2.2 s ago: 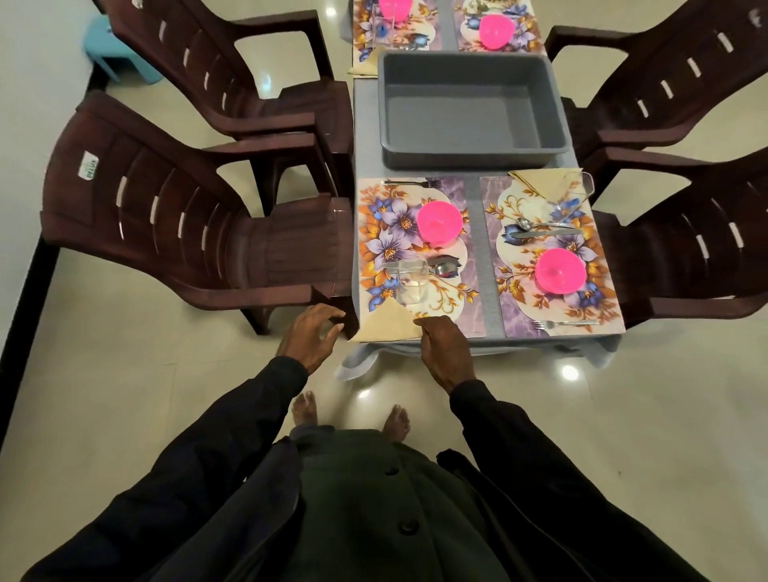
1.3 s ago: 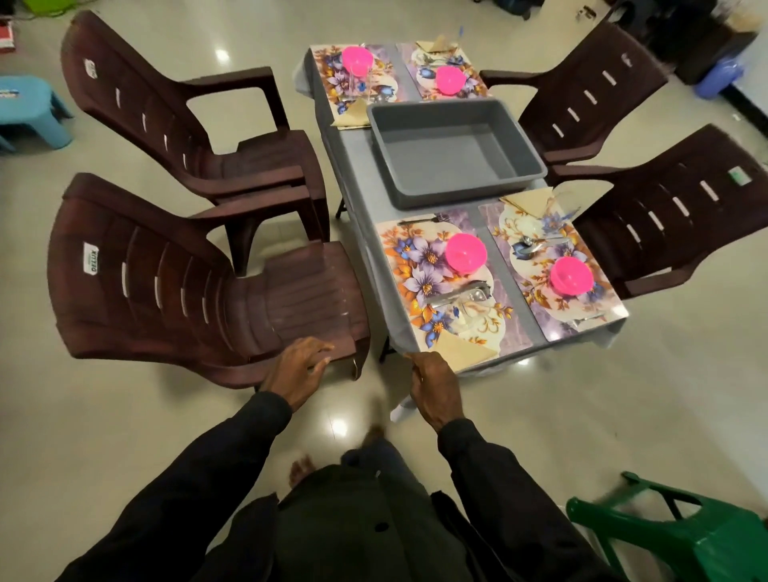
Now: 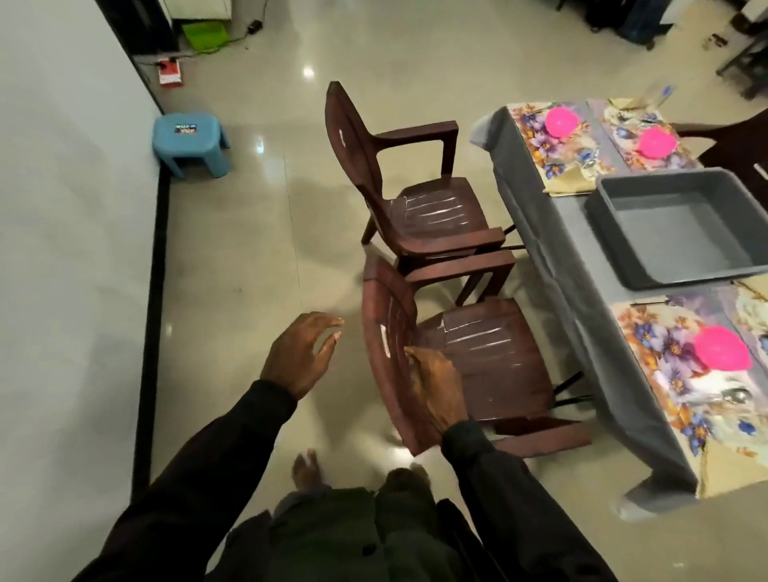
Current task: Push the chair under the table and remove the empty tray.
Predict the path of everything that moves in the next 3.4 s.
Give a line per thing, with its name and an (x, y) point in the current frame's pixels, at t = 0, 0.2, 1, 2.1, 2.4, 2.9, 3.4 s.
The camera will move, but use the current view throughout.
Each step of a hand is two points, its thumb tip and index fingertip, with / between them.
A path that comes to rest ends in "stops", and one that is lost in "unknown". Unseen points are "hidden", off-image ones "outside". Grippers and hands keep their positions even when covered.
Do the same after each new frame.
left hand: (334, 336)/(339, 327) (306, 306)/(311, 299) (351, 180)/(359, 165) (340, 172)/(353, 172) (343, 172)/(357, 170) (348, 171)/(364, 168) (343, 156)/(360, 159)
right hand: (407, 365)/(405, 351) (375, 331)/(375, 323) (381, 259)/(385, 273) (357, 278)/(384, 294) (355, 279)/(381, 295) (356, 281)/(383, 296) (365, 233)/(390, 244)

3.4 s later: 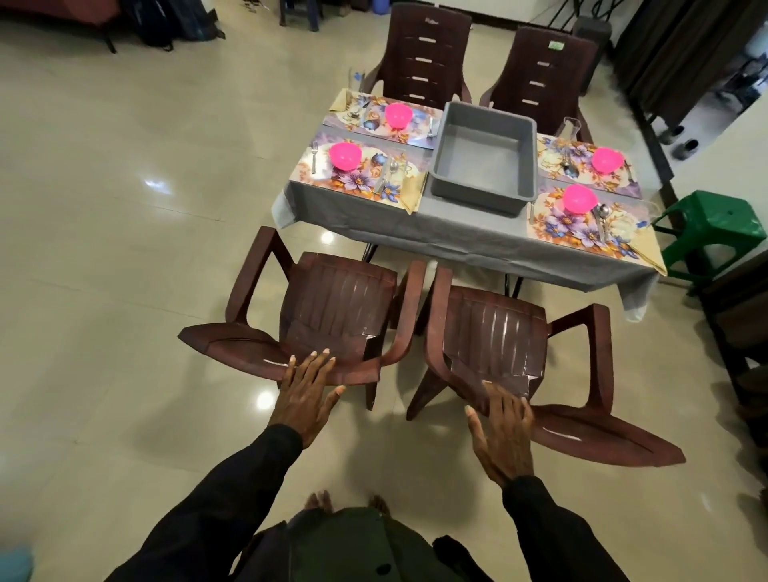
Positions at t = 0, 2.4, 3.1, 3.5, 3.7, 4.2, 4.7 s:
left hand: (339, 385)/(332, 363) (252, 110)/(261, 108) (306, 136)/(330, 134) (298, 137)/(322, 141) (294, 136)/(318, 141) (301, 134)/(322, 139) (298, 131)/(321, 133)
right hand: (469, 409)/(483, 386) (275, 150)/(286, 152) (283, 158)/(312, 164) (281, 168)/(313, 170) (278, 166)/(310, 170) (289, 164)/(317, 167) (299, 163)/(304, 160)

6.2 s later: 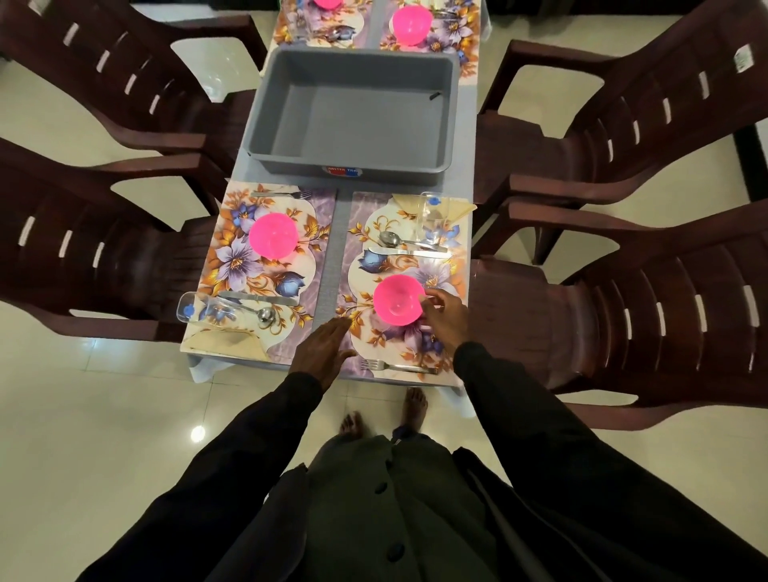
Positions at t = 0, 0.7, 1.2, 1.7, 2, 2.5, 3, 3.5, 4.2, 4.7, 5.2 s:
pink bowl: (398, 300) (379, 299) stops
steel table knife: (410, 252) (410, 252) (405, 253) (403, 259) stops
left hand: (356, 354)/(348, 322) (352, 314)/(346, 290) (372, 261)/(370, 240) (372, 262)/(374, 255) (371, 275)/(374, 258) (372, 270)/(373, 255) (387, 251)/(385, 236) (380, 263)/(379, 245) (380, 252)/(378, 239) (376, 239)/(374, 228) (378, 242)/(377, 229)
right hand: (423, 301)/(422, 295) (403, 298)/(402, 294) (437, 283)/(431, 257) (434, 307)/(430, 273) (433, 310)/(430, 278) (433, 298)/(432, 272) (432, 279)/(431, 257) (429, 288)/(428, 266) (440, 245)/(464, 225) (419, 240)/(435, 215) (418, 244)/(434, 218)

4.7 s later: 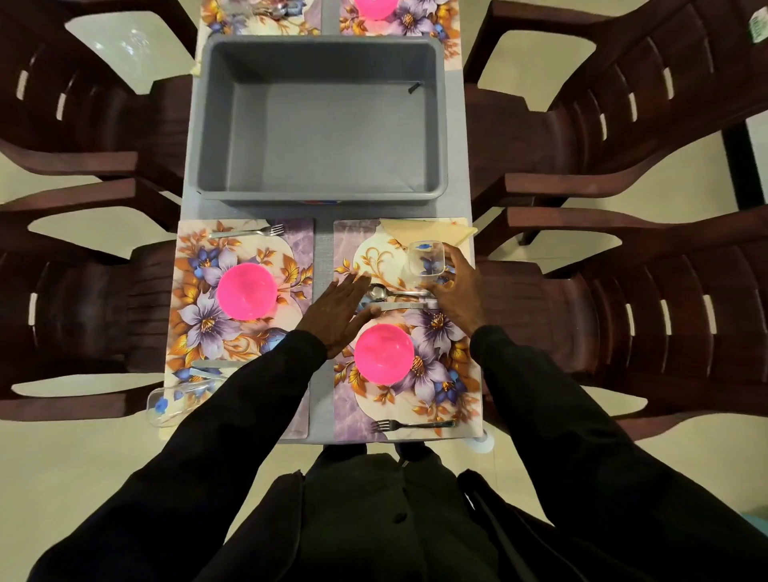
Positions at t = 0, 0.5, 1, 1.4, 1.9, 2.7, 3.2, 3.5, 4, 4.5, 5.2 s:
left hand: (377, 306)/(368, 276) (379, 305)/(372, 277) (367, 273)/(386, 231) (384, 268)/(392, 232) (384, 260)/(395, 235) (388, 270)/(403, 244) (359, 294)/(356, 274) (339, 349)/(335, 326) (264, 439)/(268, 406) (108, 460)/(112, 425) (125, 401)/(138, 387)
right hand: (420, 283)/(436, 250) (420, 288)/(435, 255) (446, 276)/(441, 246) (446, 277)/(435, 245) (444, 276)/(430, 244) (439, 286)/(437, 249) (460, 294)/(460, 282) (458, 323)/(449, 308) (383, 390)/(370, 372) (287, 423)/(279, 407) (265, 383)/(259, 362)

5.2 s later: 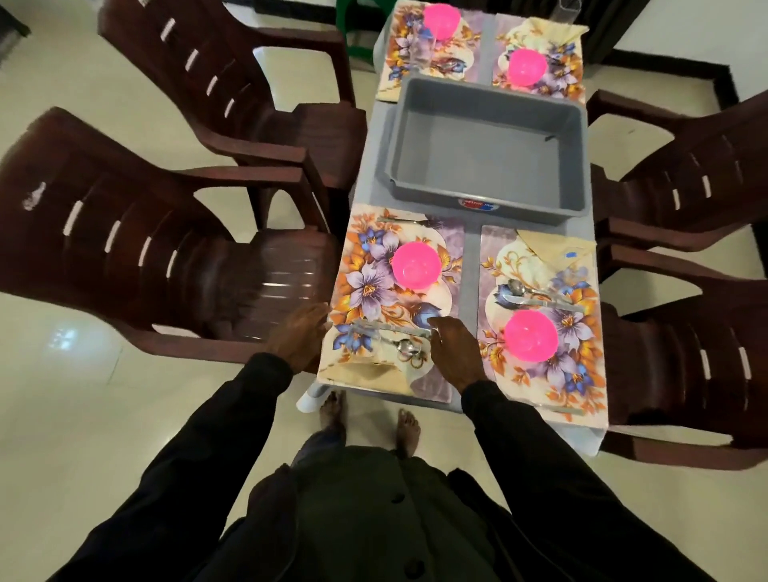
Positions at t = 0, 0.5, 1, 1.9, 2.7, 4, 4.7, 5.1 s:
steel table knife: (391, 328) (391, 328) (390, 324) (393, 309) (389, 305) stops
steel spoon: (395, 344) (395, 344) (395, 344) (395, 344) (393, 341) (383, 324) (384, 309) (383, 307)
left hand: (338, 326)/(333, 323) (346, 285)/(347, 282) (334, 345)/(355, 316) (332, 347)/(360, 308) (330, 350)/(355, 318) (339, 364)/(355, 326) (342, 345)/(359, 313) (339, 343)/(357, 309)
right hand: (440, 339)/(433, 321) (414, 292)/(438, 261) (423, 347)/(423, 332) (427, 346)/(423, 318) (415, 363)/(419, 337) (411, 343)/(407, 325) (408, 331)/(410, 317) (406, 331)/(406, 315)

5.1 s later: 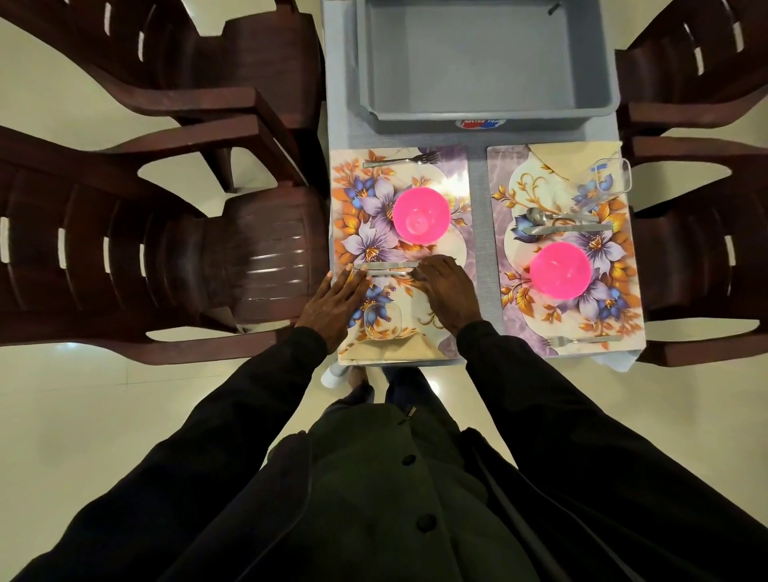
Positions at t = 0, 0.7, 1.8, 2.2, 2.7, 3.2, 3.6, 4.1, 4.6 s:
clear drinking glass: (389, 319) (394, 309) (387, 284) (396, 285) stops
left hand: (353, 318)/(364, 278) (355, 332)/(355, 285) (345, 364)/(360, 332) (345, 381)/(374, 347) (357, 385)/(375, 347) (359, 386)/(374, 353) (354, 378)/(362, 351) (342, 388)/(343, 357) (324, 381)/(319, 350)
right hand: (422, 290)/(419, 273) (418, 315)/(414, 271) (389, 301)/(396, 264) (396, 305)/(401, 267) (399, 312)/(406, 268) (424, 350)/(425, 337) (427, 353)/(426, 341) (434, 348)/(428, 340) (416, 353)/(411, 340)

